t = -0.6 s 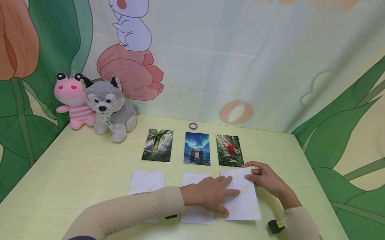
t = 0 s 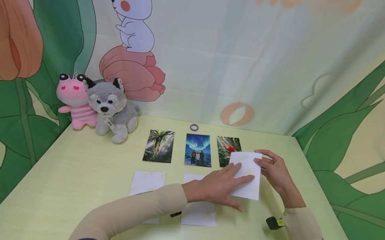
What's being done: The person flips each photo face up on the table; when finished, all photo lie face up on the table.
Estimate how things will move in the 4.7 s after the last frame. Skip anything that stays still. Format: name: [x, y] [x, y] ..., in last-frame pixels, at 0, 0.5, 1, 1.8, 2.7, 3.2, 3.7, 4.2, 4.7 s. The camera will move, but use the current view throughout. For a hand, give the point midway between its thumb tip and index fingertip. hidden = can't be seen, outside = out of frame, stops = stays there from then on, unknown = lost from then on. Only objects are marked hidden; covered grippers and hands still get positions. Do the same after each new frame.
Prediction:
woman portrait photo: [244, 175] [246, 169] [245, 165] [242, 157] [233, 149] [232, 150] [234, 157] [234, 166] [233, 174]
left hand: [244, 187] [245, 172] [241, 165] [235, 151] [227, 140] [224, 140] [222, 146] [223, 156] [223, 165]
right hand: [248, 153] [250, 147] [250, 147] [244, 147] [240, 146] [241, 148] [242, 151] [243, 155] [243, 161]

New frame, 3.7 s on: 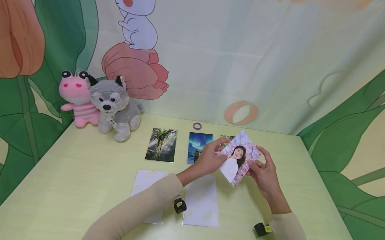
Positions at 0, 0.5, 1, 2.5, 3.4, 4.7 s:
woman portrait photo: [238, 157] [237, 166] [236, 174] [243, 196] [245, 198] [242, 199]
left hand: [226, 146] [227, 155] [226, 165] [232, 193] [233, 197] [199, 188]
right hand: [246, 151] [247, 155] [247, 161] [245, 175] [245, 177] [217, 171]

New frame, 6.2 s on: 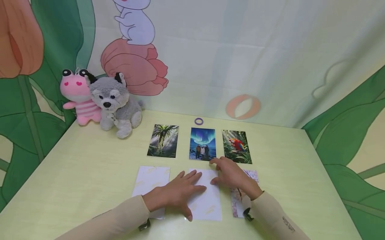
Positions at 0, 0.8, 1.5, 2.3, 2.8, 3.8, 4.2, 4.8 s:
waterfall photo: [204, 195] [204, 194] [205, 193] [208, 171] [209, 161] [208, 163] [209, 161] [209, 157]
left hand: [199, 197] [199, 197] [199, 196] [211, 186] [214, 170] [216, 159] [213, 157] [208, 148]
right hand: [208, 169] [211, 161] [210, 168] [219, 148] [221, 143] [223, 140] stops

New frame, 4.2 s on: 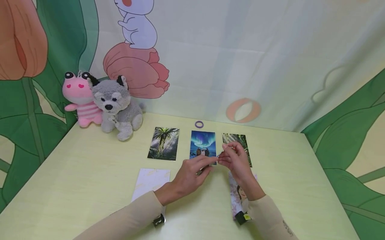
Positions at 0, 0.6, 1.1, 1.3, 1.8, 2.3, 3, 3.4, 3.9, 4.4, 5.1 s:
waterfall photo: [209, 164] [209, 159] [206, 150] [205, 149] [204, 147] [205, 149] [211, 158] [210, 164] [207, 175] [204, 186] [203, 192]
left hand: [214, 160] [208, 151] [203, 139] [202, 138] [199, 134] [197, 138] [199, 151] [200, 159] [198, 172] [196, 183] [195, 190]
right hand: [222, 144] [222, 142] [219, 145] [220, 145] [219, 145] [221, 147] [227, 148] [226, 149] [222, 155] [217, 164] [214, 171]

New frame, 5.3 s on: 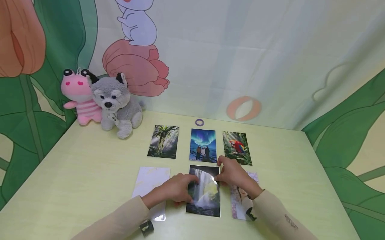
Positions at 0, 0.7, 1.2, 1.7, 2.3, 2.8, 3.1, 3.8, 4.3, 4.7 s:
white-backed photo: [150, 191] [150, 191] [150, 191] [150, 191] [150, 191] [151, 191] [151, 189] [159, 165] [165, 152] [164, 151]
left hand: [195, 188] [196, 188] [180, 175] [154, 181] [150, 192] [151, 191] [152, 189] [166, 172] [168, 154] [164, 149]
right hand: [213, 169] [212, 168] [204, 160] [177, 163] [165, 166] [163, 161] [163, 163] [171, 143] [178, 134] [175, 134]

